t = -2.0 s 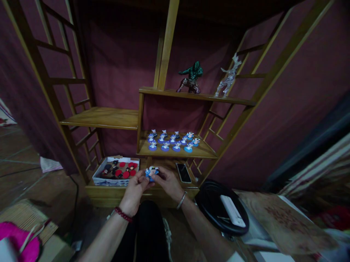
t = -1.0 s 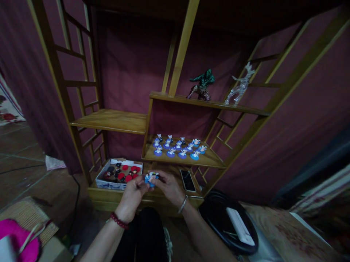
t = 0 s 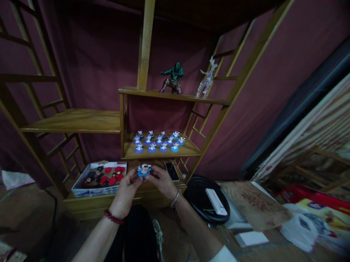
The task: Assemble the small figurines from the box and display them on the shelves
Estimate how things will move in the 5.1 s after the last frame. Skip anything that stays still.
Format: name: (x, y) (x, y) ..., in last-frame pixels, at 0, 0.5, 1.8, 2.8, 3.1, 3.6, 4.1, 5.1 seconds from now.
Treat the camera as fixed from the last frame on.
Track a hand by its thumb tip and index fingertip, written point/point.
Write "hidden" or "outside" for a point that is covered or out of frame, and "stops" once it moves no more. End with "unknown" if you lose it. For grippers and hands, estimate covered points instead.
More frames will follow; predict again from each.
small white figurine on a light blue base: (144, 170) (165, 168) (192, 156) (189, 147) stops
left hand: (147, 176)/(145, 167) (166, 174)/(166, 167) (190, 169)/(191, 158) (192, 161)/(192, 149) (190, 160)/(190, 150) (191, 160)/(190, 149) (189, 161)/(190, 150) (187, 161)/(189, 151)
right hand: (146, 177)/(143, 171) (166, 176)/(164, 169) (193, 161)/(191, 156) (189, 151)/(189, 148) (188, 151)/(188, 148) (188, 151)/(187, 148) (188, 152)/(188, 148) (188, 152)/(187, 145)

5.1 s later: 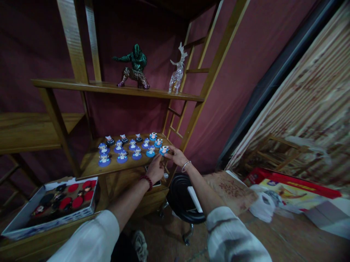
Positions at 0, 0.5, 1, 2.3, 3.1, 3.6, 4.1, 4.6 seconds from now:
left hand: (162, 167)/(165, 154) (162, 168)/(165, 155) (160, 171)/(163, 156) (158, 177)/(164, 156) stops
right hand: (164, 155)/(163, 147) (166, 154)/(164, 145) (168, 142)/(166, 139) (154, 138)/(152, 133) (154, 138)/(152, 134) (154, 138)/(151, 131) (160, 142)/(158, 137) (159, 145)/(155, 141)

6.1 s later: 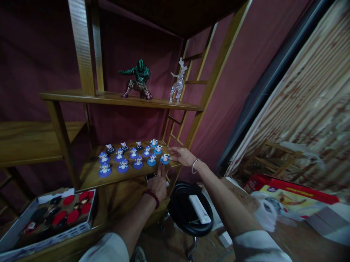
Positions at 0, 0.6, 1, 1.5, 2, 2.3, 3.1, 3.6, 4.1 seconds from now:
left hand: (161, 190)/(166, 166) (163, 189)/(165, 165) (163, 189)/(165, 165) (163, 188)/(164, 165) (162, 187)/(164, 165) (162, 188)/(164, 164) (160, 203)/(164, 187) (117, 223)/(123, 216) (75, 228)/(80, 225)
right hand: (169, 159)/(167, 151) (165, 164)/(164, 153) (165, 164)/(163, 152) (165, 163)/(164, 151) (165, 163)/(164, 151) (165, 163)/(165, 151) (163, 186)/(162, 183) (122, 213)/(120, 207) (81, 222)/(74, 218)

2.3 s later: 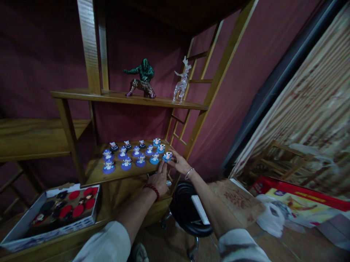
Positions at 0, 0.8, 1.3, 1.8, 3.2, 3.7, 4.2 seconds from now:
left hand: (165, 186)/(166, 163) (162, 201)/(166, 185) (121, 219)/(126, 212) (80, 221)/(85, 218) unknown
right hand: (168, 162)/(168, 150) (165, 184)/(164, 182) (125, 209)/(123, 203) (86, 216)/(80, 212) (76, 219)/(69, 221) (73, 213)/(67, 214) (73, 213)/(69, 212)

